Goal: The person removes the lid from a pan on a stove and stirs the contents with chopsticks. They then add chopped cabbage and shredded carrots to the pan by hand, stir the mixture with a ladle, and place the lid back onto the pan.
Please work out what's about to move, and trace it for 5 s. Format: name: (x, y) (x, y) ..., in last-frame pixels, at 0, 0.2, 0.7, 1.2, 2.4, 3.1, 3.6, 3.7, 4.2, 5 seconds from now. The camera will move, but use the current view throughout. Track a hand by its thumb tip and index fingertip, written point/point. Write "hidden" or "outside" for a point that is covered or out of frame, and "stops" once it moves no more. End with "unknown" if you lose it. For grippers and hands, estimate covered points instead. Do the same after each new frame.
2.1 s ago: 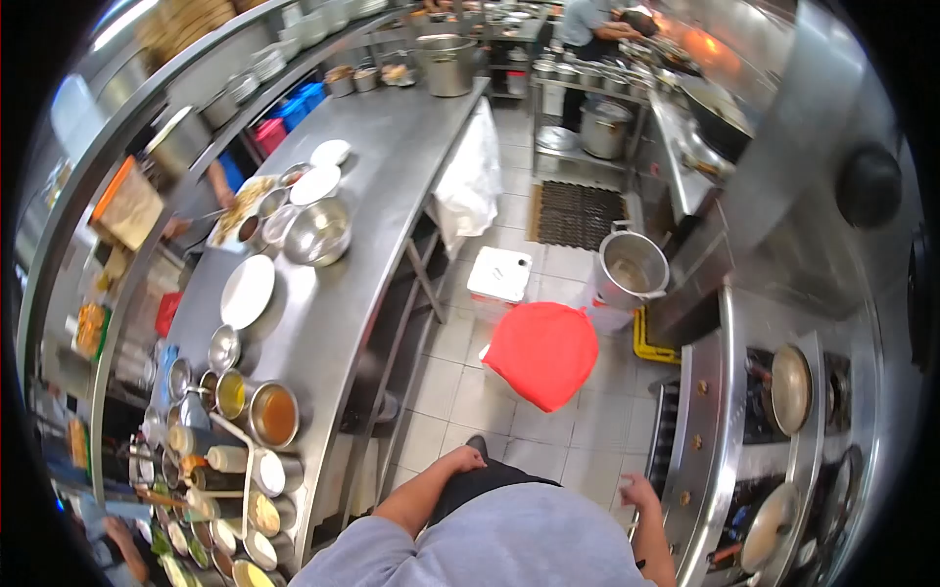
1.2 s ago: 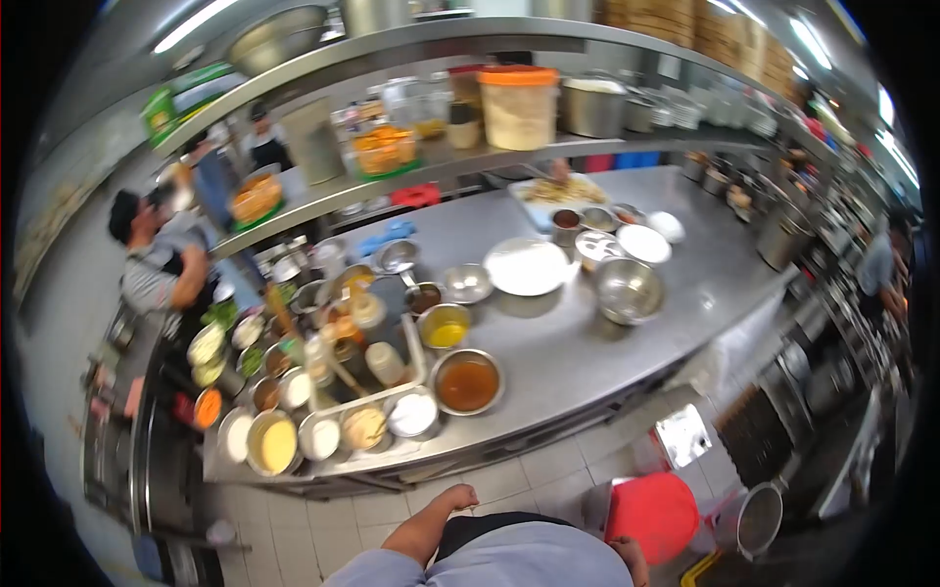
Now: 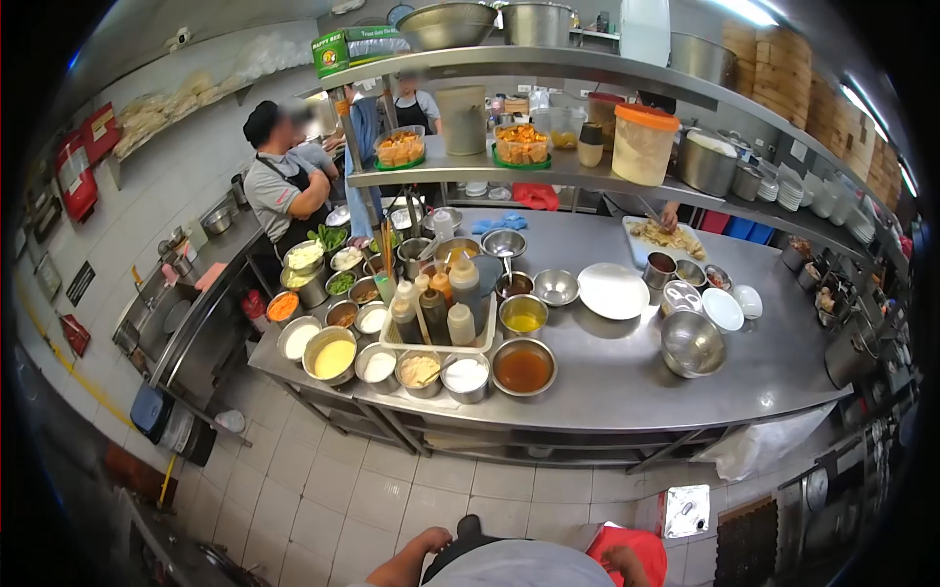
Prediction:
left hand: (440, 546)/(449, 540) (453, 525)/(452, 528) (432, 511)/(433, 511) (410, 508)/(412, 516) (425, 514)/(422, 519) (420, 515)/(419, 518) (407, 518)/(406, 522) (405, 516)/(404, 520) (405, 514)/(404, 518) (455, 516)/(451, 518)
right hand: (603, 551)/(600, 552) (591, 551)/(589, 552) (564, 524)/(564, 525) (549, 525)/(549, 527) (560, 511)/(558, 514) (552, 428)/(558, 415) (550, 442)/(555, 416) (548, 443)/(554, 417) (548, 445)/(555, 416) (570, 493)/(572, 485)

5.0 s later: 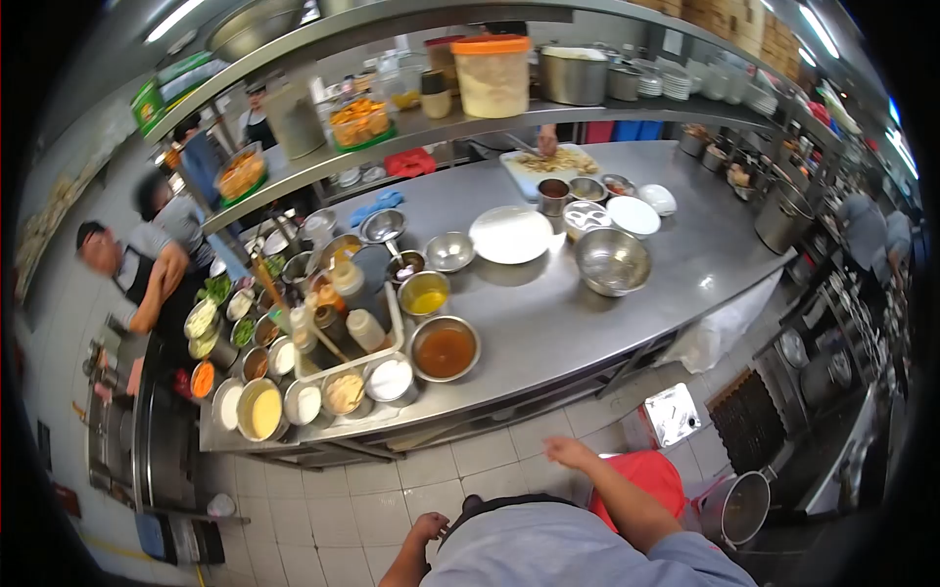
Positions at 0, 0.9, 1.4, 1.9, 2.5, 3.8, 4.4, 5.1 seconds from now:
left hand: (448, 516)/(447, 519) (531, 446)/(525, 445) (497, 475)/(492, 473) (533, 485)/(529, 487) (545, 551)/(542, 549) (580, 586)/(579, 582) (585, 569)/(584, 563) (585, 586)/(585, 580)
right hand: (547, 452)/(545, 442) (590, 557)/(592, 554) outside outside outside outside unknown

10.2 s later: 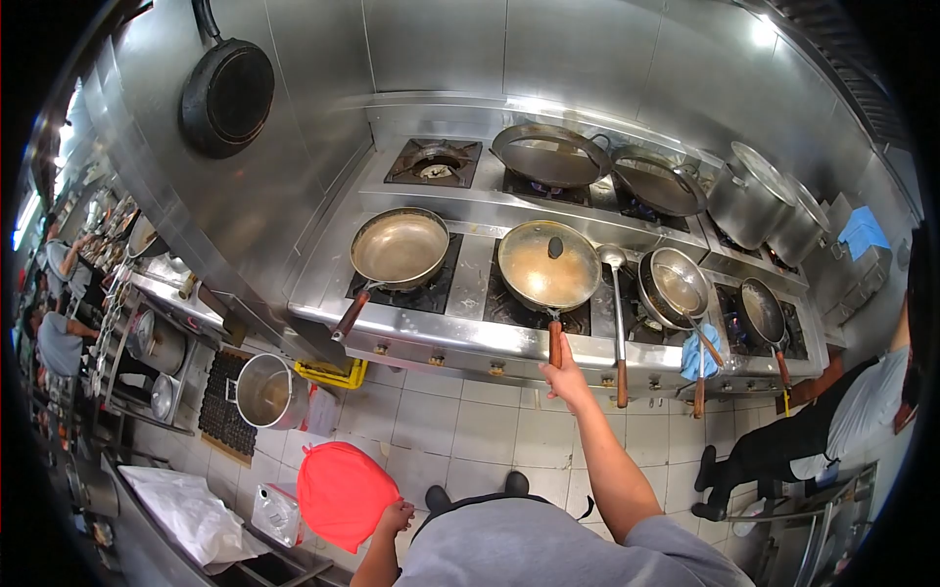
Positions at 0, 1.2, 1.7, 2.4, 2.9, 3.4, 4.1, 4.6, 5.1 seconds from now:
left hand: (413, 506)/(413, 505) (415, 510)/(416, 510) (415, 511)/(416, 509) (410, 512)/(411, 512) (397, 515)/(398, 514) (381, 518)/(382, 522) (398, 512)/(399, 513) (453, 537)/(453, 532) (492, 501)/(496, 504)
right hand: (543, 365)/(565, 333) (547, 358)/(564, 333) (553, 357)/(564, 335) (540, 352)/(545, 344) (545, 350)/(550, 342) (534, 348)/(540, 343) (509, 531)/(515, 523) outside outside

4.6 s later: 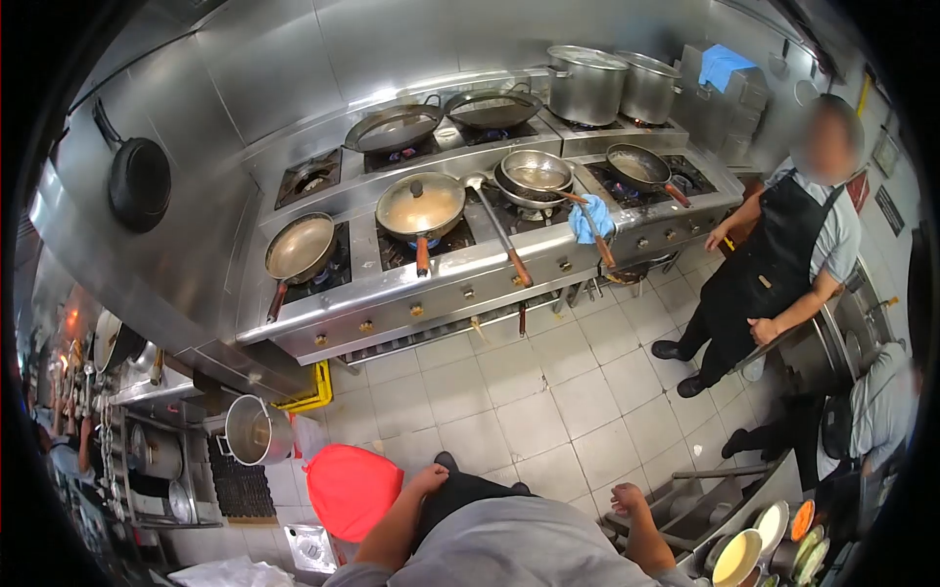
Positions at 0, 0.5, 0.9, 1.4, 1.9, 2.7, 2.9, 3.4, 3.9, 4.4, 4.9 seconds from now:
left hand: (447, 472)/(446, 470) (450, 410)/(457, 414) (404, 260)/(409, 266) (421, 242)/(429, 249) (421, 241)/(431, 249) (421, 249)/(429, 254) (423, 263)/(429, 268) (444, 444)/(439, 444) (426, 412)/(424, 415) (432, 429)/(425, 431) (468, 430)/(462, 431)
right hand: (611, 487)/(612, 487) (589, 498)/(590, 494) (596, 502)/(599, 499) (555, 511)/(560, 508) (563, 512)/(568, 509) (558, 508)/(562, 504) (553, 504)/(557, 502) (545, 499)/(550, 497) (548, 499)/(553, 496) (578, 489)/(576, 490) (708, 571)/(692, 571)

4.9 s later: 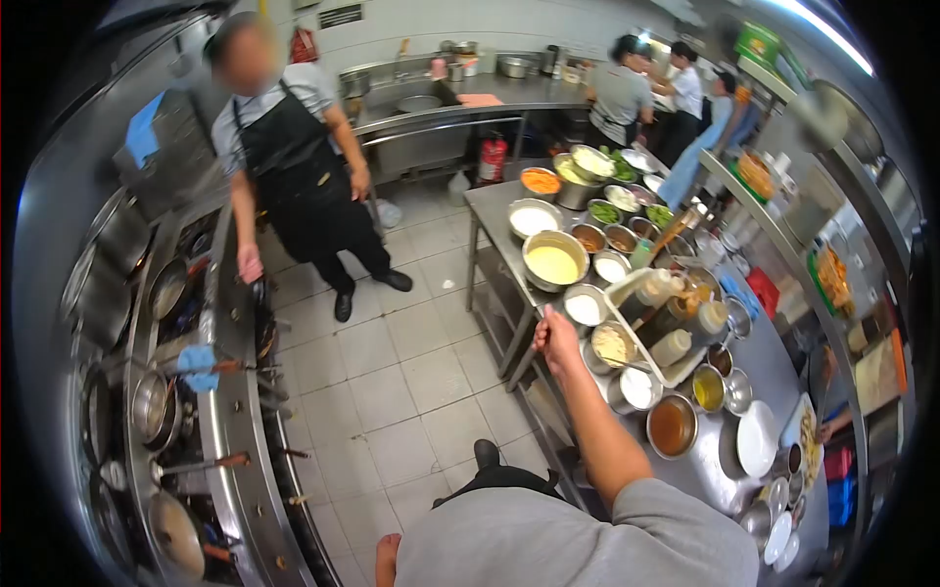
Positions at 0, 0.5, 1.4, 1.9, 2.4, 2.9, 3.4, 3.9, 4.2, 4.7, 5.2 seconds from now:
glass lid with black knob: (172, 536) (172, 536) (172, 536) (172, 536) (172, 536) (172, 536) (172, 536) (172, 536) (179, 539) outside outside
wooden chopsticks: (668, 235) (668, 235) (678, 215) (620, 159) (334, 298) (286, 533) (177, 491) (159, 543) (159, 544) hidden hidden
left hand: (394, 531)/(397, 534) (395, 488)/(394, 489) (401, 499)/(400, 501) (395, 526)/(396, 527) (385, 579)/(392, 585) outside outside outside outside outside outside
right hand: (549, 304)/(545, 322) (681, 234)/(682, 227) (678, 212)/(676, 205) (673, 133)/(662, 113) (361, 335)/(346, 314) (288, 532)/(275, 532) (175, 508)/(176, 507) (163, 551)/(151, 532) (165, 549)/(152, 534) unknown

